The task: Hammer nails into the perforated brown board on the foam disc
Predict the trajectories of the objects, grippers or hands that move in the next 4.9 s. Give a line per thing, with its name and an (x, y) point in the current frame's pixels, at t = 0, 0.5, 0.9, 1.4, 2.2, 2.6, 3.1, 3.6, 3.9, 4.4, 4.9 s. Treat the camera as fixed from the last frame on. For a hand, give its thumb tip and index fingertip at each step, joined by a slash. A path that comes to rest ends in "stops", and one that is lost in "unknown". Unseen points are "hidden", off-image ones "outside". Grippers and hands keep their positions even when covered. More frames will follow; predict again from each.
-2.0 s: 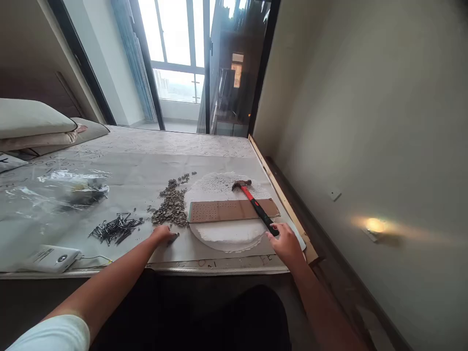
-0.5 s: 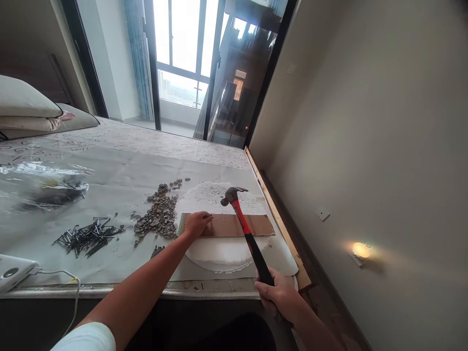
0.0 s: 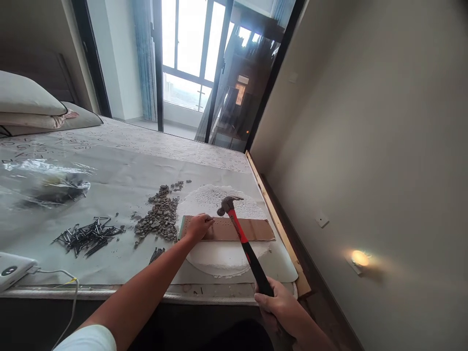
red and black claw hammer: (245, 244) (234, 239) (237, 235) (233, 244) (231, 247) (238, 252) (244, 277) (243, 276) (244, 276) (244, 274) (245, 272)
dark metal nail: hidden hidden hidden hidden hidden hidden hidden hidden (157, 239) (197, 222) (216, 220)
left hand: (214, 220)/(213, 224) (212, 221)/(212, 225) (212, 222)/(212, 227) (213, 223)/(213, 226) (204, 219)/(207, 217) (184, 210)/(187, 209) (153, 258)/(149, 257) (161, 255)/(153, 253) (159, 241)/(154, 244) (200, 219)/(200, 224) (218, 217)/(214, 227)
right hand: (252, 293)/(258, 294) (246, 293)/(250, 288) (249, 294)/(250, 288) (249, 297)/(250, 288) (246, 305)/(245, 295) (249, 319)/(251, 314) (251, 348)/(251, 339) (249, 349)/(249, 339) (250, 348)/(249, 336) (249, 346)/(249, 336) (250, 338)/(249, 333)

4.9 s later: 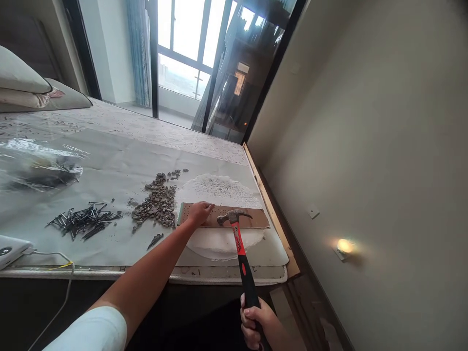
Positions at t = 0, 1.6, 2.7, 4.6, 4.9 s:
red and black claw hammer: (241, 254) (239, 250) (239, 221) (229, 247) (230, 247)
right hand: (245, 310)/(244, 306) (247, 307)/(247, 302) (245, 276)/(245, 270) (224, 292)/(231, 296) (226, 278)/(228, 294)

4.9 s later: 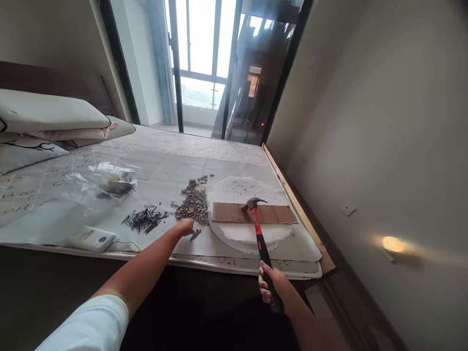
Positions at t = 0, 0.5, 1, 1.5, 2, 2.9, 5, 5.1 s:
red and black claw hammer: (260, 235) (256, 232) (256, 230) (262, 229) (278, 231) (280, 237) (275, 212) (267, 219)
dark metal nail: hidden hidden hidden (220, 205) (242, 202) (245, 207) stops
left hand: (193, 233)/(191, 233) (192, 232)/(191, 230) (195, 225)/(191, 223) (222, 207)/(220, 205) (245, 199)/(240, 207) (247, 205)/(243, 211) (245, 209)/(243, 212) (245, 209)/(243, 211)
right hand: (259, 260)/(262, 275) (253, 255)/(255, 268) (254, 256)/(257, 266) (258, 264)/(262, 265) (279, 267)/(283, 269) (283, 270)/(285, 278) (281, 257)/(286, 257) (279, 260)/(284, 260)

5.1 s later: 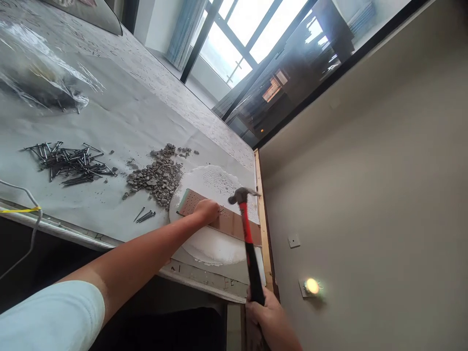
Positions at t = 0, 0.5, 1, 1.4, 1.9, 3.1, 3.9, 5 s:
red and black claw hammer: (249, 243) (235, 249) (235, 248) (228, 256) (228, 257) (253, 256) (246, 257) (250, 254)
left hand: (221, 214)/(217, 214) (218, 202)/(219, 204) (219, 201)/(218, 204) (185, 169)/(183, 176) (147, 213)/(145, 208) (228, 200)/(224, 201) (233, 207)/(223, 212) (231, 209)/(224, 211)
right hand: (247, 304)/(251, 303) (238, 310)/(241, 305) (229, 306)/(233, 300) (211, 309)/(214, 304) (208, 307)/(206, 299) (238, 307)/(233, 296) (230, 306)/(228, 298) (239, 308)/(236, 297)

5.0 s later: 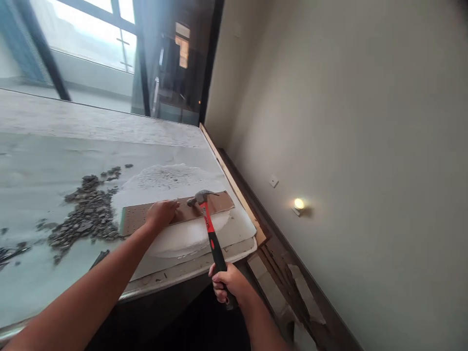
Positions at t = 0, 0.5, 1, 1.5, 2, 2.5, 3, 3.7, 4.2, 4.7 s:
red and black claw hammer: (211, 232) (210, 220) (204, 215) (195, 228) (195, 230) (197, 225) (197, 230) (202, 242) (206, 250) (203, 249)
dark metal nail: (178, 204) (174, 211) (172, 212) (172, 214) (172, 212) (168, 218) (168, 218) hidden hidden hidden
left hand: (182, 205)/(179, 211) (178, 210)/(178, 216) (178, 212)/(178, 218) (178, 212)/(177, 218) (176, 215)/(177, 216) (159, 208)/(167, 203) (159, 207)/(165, 203) (133, 197)/(140, 195) unknown
right hand: (217, 281)/(214, 274) (219, 273)/(220, 266) (217, 274)/(218, 266) (216, 278)/(216, 271) (215, 281)/(214, 276) (216, 278)/(216, 271) (216, 283)/(215, 276) (215, 296)/(213, 286) (210, 306)/(210, 298) (208, 304)/(206, 297)

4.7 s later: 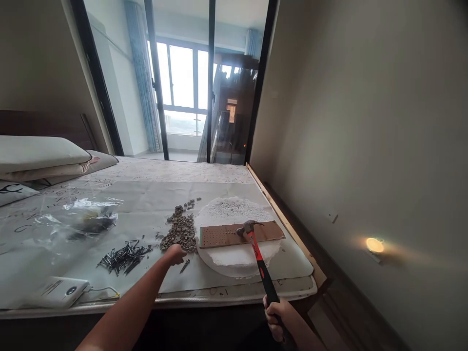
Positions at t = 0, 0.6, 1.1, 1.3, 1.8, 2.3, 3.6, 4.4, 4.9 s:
red and black claw hammer: (260, 261) (261, 256) (271, 253) (272, 255) (273, 256) (269, 254) (255, 243) (252, 248) (253, 254)
dark metal nail: hidden (215, 222) (239, 221) (239, 223) (239, 224) (238, 228) (237, 228) hidden hidden
left hand: (189, 255)/(182, 255) (220, 222)/(219, 228) (241, 220)/(238, 228) (241, 222)/(238, 230) (240, 223)/(237, 230) (239, 226)/(237, 232) (239, 229)/(238, 235) (217, 217)/(220, 214) (208, 219)/(212, 215)
right hand: (268, 312)/(265, 307) (269, 304)/(266, 299) (280, 301)/(277, 296) (281, 303)/(277, 298) (281, 304)/(278, 300) (284, 301)/(279, 296) (276, 284)/(276, 280) (274, 289)/(273, 283) (269, 300)/(268, 292)

